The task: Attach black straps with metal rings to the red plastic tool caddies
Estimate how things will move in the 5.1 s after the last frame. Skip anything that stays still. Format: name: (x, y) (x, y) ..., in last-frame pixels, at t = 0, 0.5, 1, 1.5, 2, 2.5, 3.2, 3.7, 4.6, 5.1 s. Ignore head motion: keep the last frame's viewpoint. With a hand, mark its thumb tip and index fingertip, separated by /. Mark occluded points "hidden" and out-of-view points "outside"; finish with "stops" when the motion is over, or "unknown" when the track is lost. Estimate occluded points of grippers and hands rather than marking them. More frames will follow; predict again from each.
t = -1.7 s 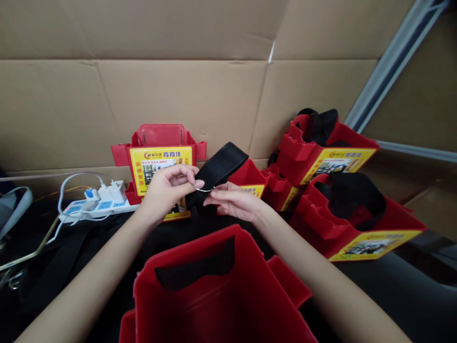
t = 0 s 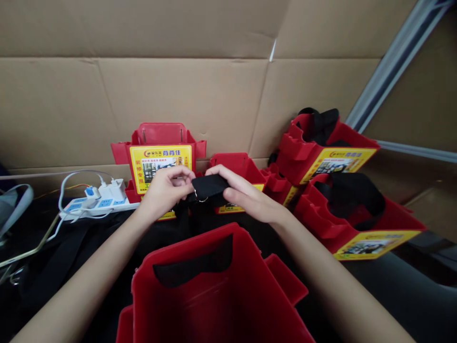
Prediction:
black webbing strap: (208, 187) (211, 189) (217, 195) (214, 195) (215, 194) (207, 194) (193, 180) (192, 185) (190, 195) (188, 205)
metal strap rings: (201, 195) (197, 191) (206, 196) (203, 197) (205, 199) (214, 190) (215, 190) (227, 181) (209, 194) (210, 200)
left hand: (201, 187)/(196, 184) (202, 183)/(202, 180) (209, 193)/(210, 191) (212, 197)/(200, 198) (210, 198)/(207, 201) (198, 195)/(190, 196) (173, 165)/(189, 166) (158, 187)/(158, 185) (179, 196)/(177, 199) (167, 217)/(169, 208)
right hand: (215, 185)/(208, 181) (208, 179)/(214, 186) (206, 192)/(205, 193) (205, 190)/(204, 192) (205, 191)/(199, 193) (206, 201)/(201, 189) (206, 197)/(208, 186) (216, 193)/(220, 172) (210, 196)/(206, 196) (207, 206)/(210, 207)

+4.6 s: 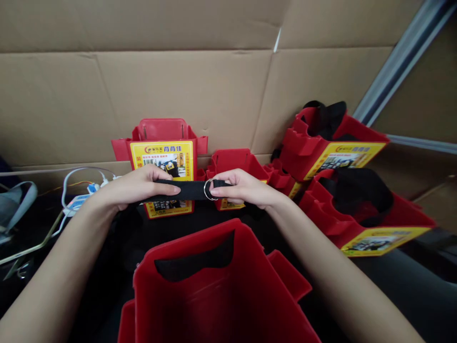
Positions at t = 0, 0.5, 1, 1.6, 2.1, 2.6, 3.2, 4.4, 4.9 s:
black webbing strap: (191, 191) (189, 201) (201, 201) (213, 163) (218, 159) (203, 164) (207, 185) (243, 228) (189, 267)
metal strap rings: (210, 190) (212, 196) (211, 201) (261, 158) (259, 154) (235, 160) (202, 179) hidden hidden
left hand: (180, 192)/(178, 195) (168, 213)/(170, 204) (205, 214)/(198, 213) (172, 177)/(155, 191) (181, 180)/(187, 182) (183, 156)/(171, 179) (219, 194)/(218, 176) unknown
right hand: (211, 192)/(207, 192) (208, 202)/(212, 203) (207, 207)/(210, 208) (257, 156)/(277, 164) (252, 144)/(266, 156) (231, 153)/(245, 165) (197, 184)/(198, 186) (231, 198)/(232, 205) (231, 317)/(222, 331)

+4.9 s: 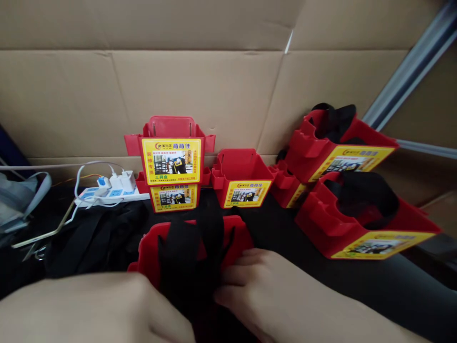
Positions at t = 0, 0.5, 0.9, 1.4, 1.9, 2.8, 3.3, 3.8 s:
red plastic tool caddy: (200, 281) (200, 281) (200, 281) (195, 306) (201, 288) (387, 191) outside (436, 180)
black webbing strap: (196, 257) (193, 261) (192, 262) (194, 277) (217, 249) (412, 116) outside (430, 141)
right hand: (235, 303)/(227, 316) outside (257, 248)/(250, 242) (232, 280)/(216, 271) unknown

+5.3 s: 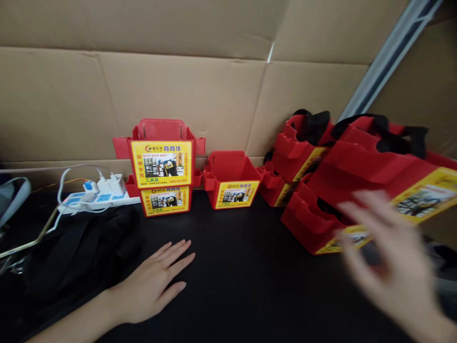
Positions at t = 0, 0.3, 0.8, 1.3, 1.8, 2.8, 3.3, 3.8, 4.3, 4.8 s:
red plastic tool caddy: (161, 154) (161, 154) (161, 154) (161, 154) (161, 154) (161, 151) (202, 212) (196, 219) (193, 230) (193, 230)
black webbing strap: (89, 250) (89, 250) (89, 250) (89, 250) (89, 250) (89, 250) (89, 250) (89, 250) (90, 238) (123, 215)
left hand: (182, 283)/(197, 257) (187, 264)/(195, 234) (183, 258)/(192, 233) (183, 259)/(191, 234) (183, 258)/(191, 234) (153, 179)/(150, 159) (166, 276)/(171, 243) (163, 262)/(170, 248) (126, 236)/(119, 224) (127, 179)/(117, 156)
right hand: (339, 232)/(353, 200) (203, 259)/(194, 236) (202, 253)/(190, 236) (202, 254)/(190, 237) (203, 254)/(190, 238) (181, 178)/(198, 145) (225, 249)/(246, 217) (224, 248)/(232, 228) (242, 237)/(247, 240) (230, 244)/(228, 247)

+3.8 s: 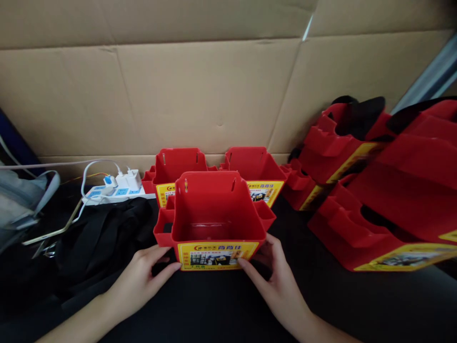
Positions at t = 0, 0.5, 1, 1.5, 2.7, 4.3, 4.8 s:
red plastic tool caddy: (213, 222) (211, 240) stops
black webbing strap: (109, 238) (108, 231) (137, 213) (202, 175) (247, 164) hidden hidden
left hand: (176, 262)/(183, 248) (140, 232)/(134, 219) (141, 176)/(131, 152) (210, 154)/(219, 137) (203, 167)/(199, 173) (139, 221)/(140, 193) (120, 239)/(131, 229)
right hand: (242, 255)/(251, 233) (264, 245)/(270, 248) (251, 252)/(249, 256) (206, 174)/(204, 165) (257, 153)/(262, 122) unknown

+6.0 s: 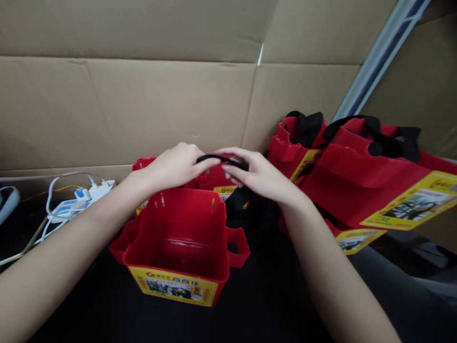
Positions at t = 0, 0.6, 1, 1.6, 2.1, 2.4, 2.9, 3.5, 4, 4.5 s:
red plastic tool caddy: (180, 248) (180, 248) (180, 248) (180, 248) (180, 248) (180, 248) (180, 248) (165, 249) (166, 249) (169, 254)
black webbing strap: (225, 164) (223, 179) (227, 178) (224, 180) (199, 183) (211, 171) (211, 176) (206, 190) (220, 207) (215, 203)
left hand: (218, 160)/(205, 172) (225, 171)/(223, 164) (197, 177)/(193, 183) (180, 187)/(179, 190) (193, 185)/(196, 183) (185, 179)/(185, 188) (207, 181)/(201, 186) (180, 203)/(181, 209) (181, 204)/(180, 208) (176, 210)/(186, 195)
right hand: (221, 165)/(213, 155) (224, 170)/(221, 175) (254, 172)/(261, 176) (254, 173)/(259, 176) (196, 181)/(193, 182) (239, 164)/(238, 166) (204, 185)/(200, 184) (205, 196)/(194, 191) (208, 204)/(202, 208) (208, 208)/(204, 211)

